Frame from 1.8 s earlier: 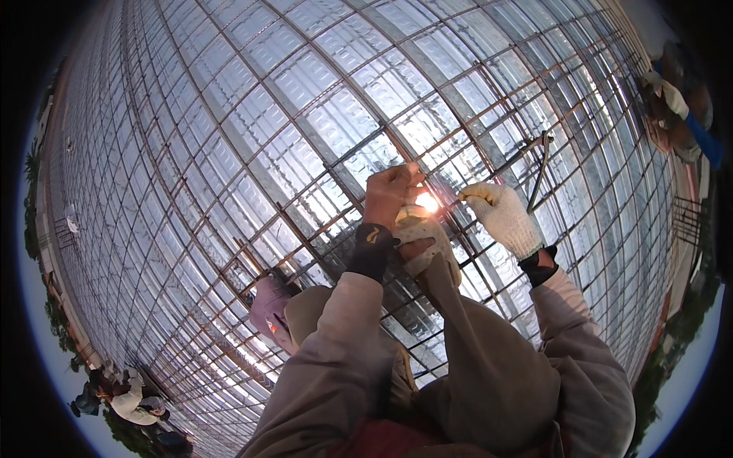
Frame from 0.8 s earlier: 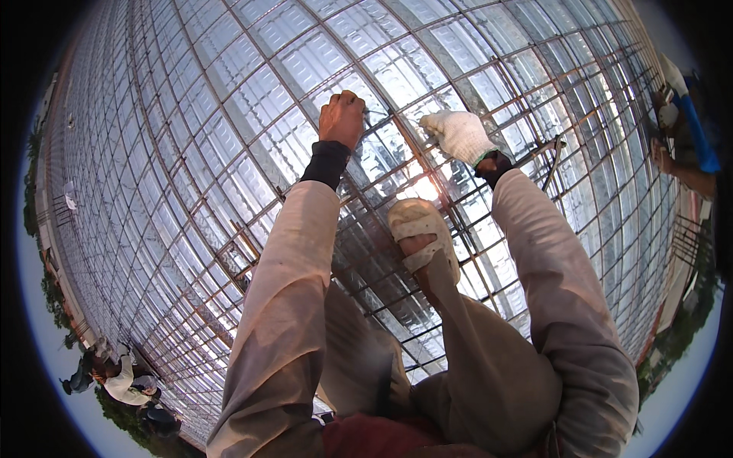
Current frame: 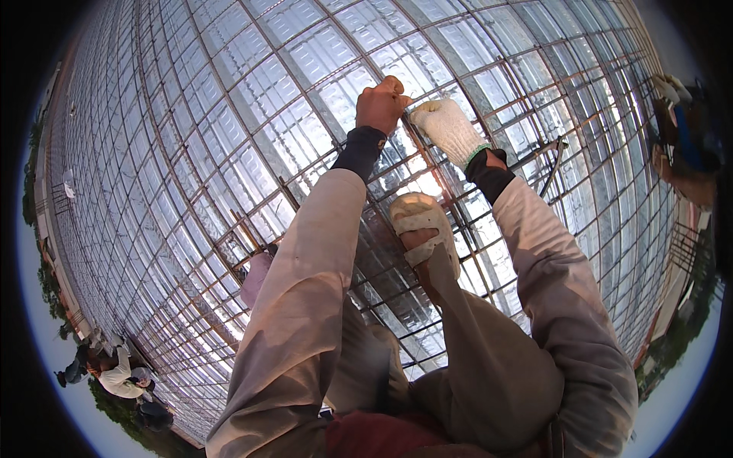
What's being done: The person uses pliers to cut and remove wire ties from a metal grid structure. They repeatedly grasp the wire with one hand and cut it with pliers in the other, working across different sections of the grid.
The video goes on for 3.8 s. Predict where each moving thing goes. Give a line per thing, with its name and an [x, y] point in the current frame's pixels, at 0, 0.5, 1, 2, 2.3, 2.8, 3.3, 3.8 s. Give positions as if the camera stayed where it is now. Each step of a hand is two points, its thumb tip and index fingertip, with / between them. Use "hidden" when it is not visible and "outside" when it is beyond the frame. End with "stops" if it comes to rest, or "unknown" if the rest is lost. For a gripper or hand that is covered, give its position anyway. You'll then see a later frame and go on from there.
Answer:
metal pincer pliers: [553, 163] [553, 163] [553, 163] [553, 163] [551, 167] [457, 161] [369, 184] [433, 121]
left hand: [411, 99]/[401, 90] [391, 119]/[392, 96] [411, 115]/[413, 108] [315, 141]/[314, 134] [276, 155]/[274, 146] [425, 143]/[401, 117] [452, 176]/[434, 156] [394, 130]/[390, 130]
right hand: [413, 116]/[414, 125] [405, 100]/[409, 94] [401, 79]/[406, 84] [553, 175]/[562, 169] [537, 188]/[547, 190] [534, 191]/[530, 177] [446, 206]/[446, 202] [493, 130]/[480, 116]

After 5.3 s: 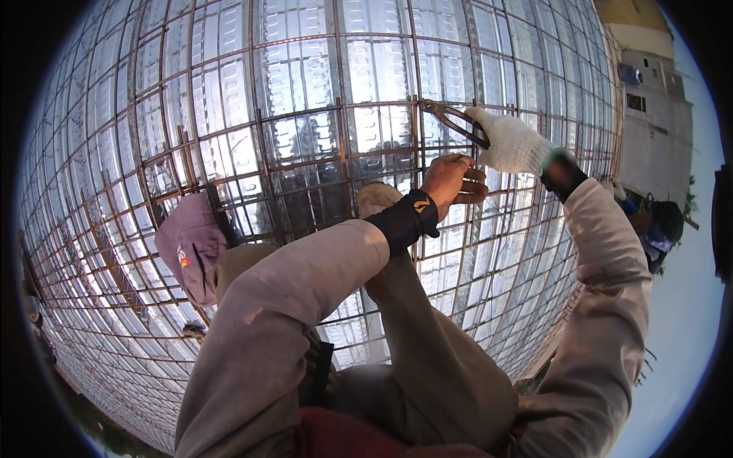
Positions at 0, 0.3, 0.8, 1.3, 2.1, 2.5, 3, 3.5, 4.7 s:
metal pincer pliers: [455, 120] [457, 113] [456, 121] [461, 114] [457, 106] [462, 113] [456, 108] [453, 122] [478, 266]
thin tie wire: [421, 104] [442, 100] [445, 102] [424, 103] [434, 93] [444, 92] [427, 102] [420, 117] [459, 158]
left hand: [465, 158]/[474, 159] [463, 141]/[477, 165] [436, 136]/[444, 144] [435, 136]/[444, 144] [430, 142]/[440, 143] [431, 140]/[440, 142] [423, 135]/[429, 144] [428, 127]/[429, 138] [460, 160]/[464, 173]
right hand: [483, 152]/[475, 114] [487, 126]/[502, 131] [493, 149]/[489, 121] [486, 110]/[504, 140] [505, 114]/[491, 88] [495, 127]/[509, 129] [488, 120]/[491, 104] [477, 153]/[487, 155] [468, 282]/[479, 278]

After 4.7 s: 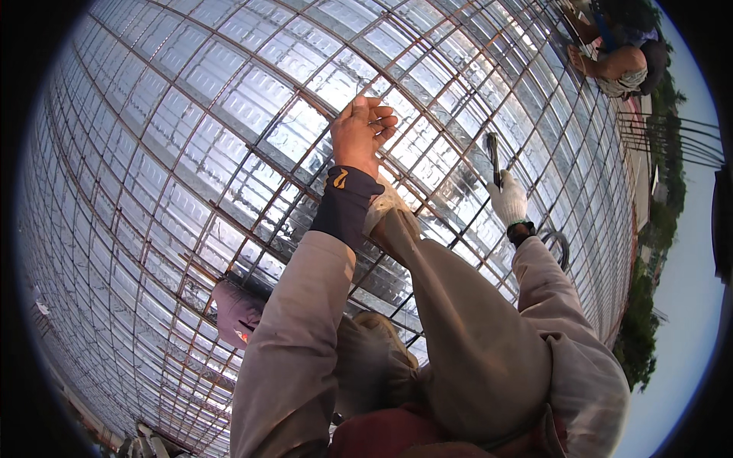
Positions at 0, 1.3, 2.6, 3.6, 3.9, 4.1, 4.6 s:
thin tie wire: [365, 94] [362, 94] [313, 87] [290, 71] [326, 71] [397, 127] [459, 164]
left hand: [359, 97]/[378, 102] [327, 91]/[347, 94] [303, 95]/[323, 87] [292, 91]/[305, 86] [334, 86]/[345, 83] [396, 127]/[401, 128] [455, 167]/[456, 160]
right hand: [496, 181]/[504, 169] [460, 131]/[450, 137] [412, 153]/[404, 163] [396, 200]/[397, 197] [441, 171]/[433, 191] [439, 214]/[433, 207] [465, 177]/[457, 182]

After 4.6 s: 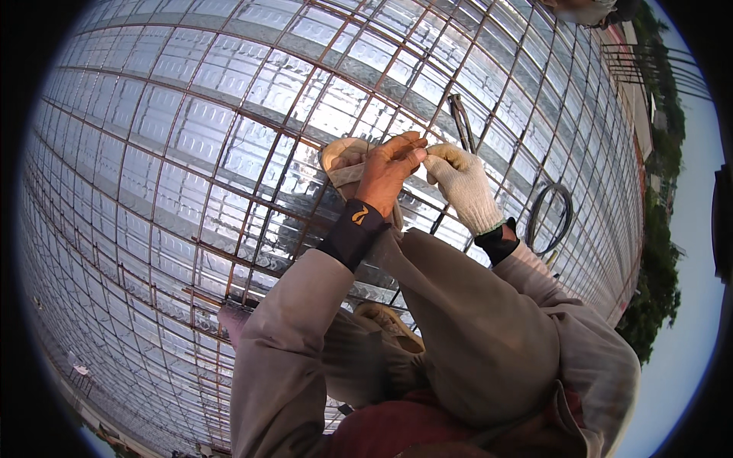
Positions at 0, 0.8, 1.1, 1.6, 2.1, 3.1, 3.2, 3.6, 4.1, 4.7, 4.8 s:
thin tie wire: [425, 143] [377, 150] [387, 155] [394, 126] [387, 125] [398, 134] [399, 111] [414, 89] [407, 145] [455, 163] [449, 171]
left hand: [420, 148]/[423, 138] [354, 140]/[354, 143] [368, 124]/[373, 137] [391, 89]/[385, 87] [394, 106]/[385, 106] [387, 123]/[406, 108] [380, 123]/[393, 102] [406, 129]/[410, 116] [414, 105]/[410, 102] [427, 165]/[436, 159] [432, 160]/[442, 155]
right hand: [432, 158]/[427, 163] [404, 173]/[400, 170] [419, 176]/[411, 175] [411, 154]/[401, 157] [397, 136]/[388, 140] [413, 139]/[412, 141] [411, 112]/[411, 122] [442, 64]/[428, 66] [417, 174]/[405, 179] [483, 168]/[477, 166] [459, 187]/[457, 187]

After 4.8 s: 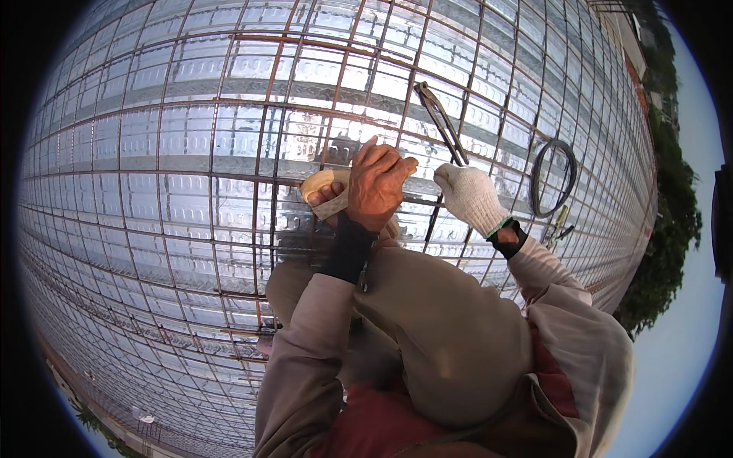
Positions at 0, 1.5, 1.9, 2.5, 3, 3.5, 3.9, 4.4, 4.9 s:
metal pincer pliers: [440, 120] [440, 120] [440, 120] [432, 114] [441, 117] [410, 128] [405, 114] [384, 128] [397, 122]
thin tie wire: [425, 174] [409, 162] [414, 168] hidden hidden [370, 123] [371, 118] [360, 121] [370, 116]
left hand: [403, 170]/[412, 163] [393, 155]/[408, 150] [389, 167]/[403, 162] [382, 194]/[378, 176] [368, 191]/[359, 171] [394, 143]/[407, 142] [393, 144]/[407, 143] [391, 146]/[409, 137] [258, 163]/[263, 149]
right hand: [439, 186]/[438, 184] [422, 174]/[423, 167] [432, 183]/[433, 189] [444, 147]/[451, 124] [456, 146]/[460, 142] [445, 134]/[427, 125] [442, 113]/[429, 109] [411, 139]/[428, 148] [429, 146]/[439, 124]

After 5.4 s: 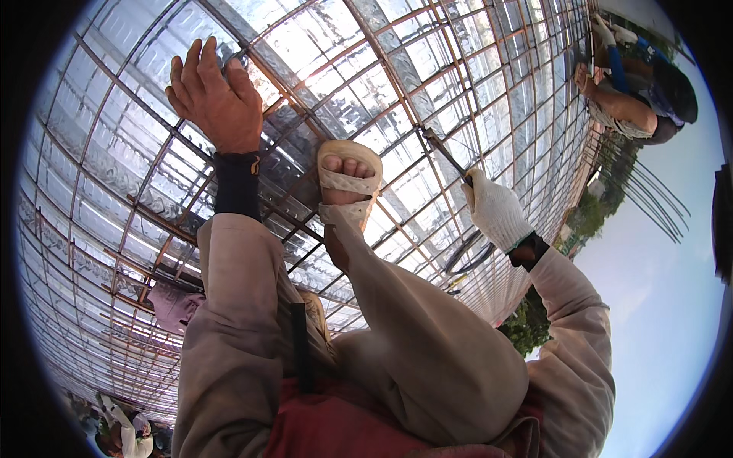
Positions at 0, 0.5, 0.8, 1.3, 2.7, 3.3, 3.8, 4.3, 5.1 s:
metal pincer pliers: [450, 158] [454, 152] [456, 154] [454, 150] [455, 151] [449, 164] [469, 154] [430, 213] [402, 177]
thin tie wire: [431, 132] [429, 131] [428, 131] [436, 130] [505, 178] [451, 143] [456, 132] [425, 175] [296, 24]
left hand: [236, 61]/[215, 40] [244, 58]/[228, 44] [246, 58]/[231, 44] [241, 57]/[230, 44] [241, 58]/[230, 43] [241, 58]/[231, 42] [266, 70]/[268, 48] [425, 192]/[440, 181] [291, 72]/[299, 70]
right hand: [464, 185]/[472, 190] [482, 181]/[486, 158] [484, 162]/[479, 190] [479, 171]/[492, 172] [478, 180]/[483, 154] [463, 198]/[459, 182] [484, 167]/[473, 183] [425, 213]/[412, 219] [401, 198]/[396, 196]

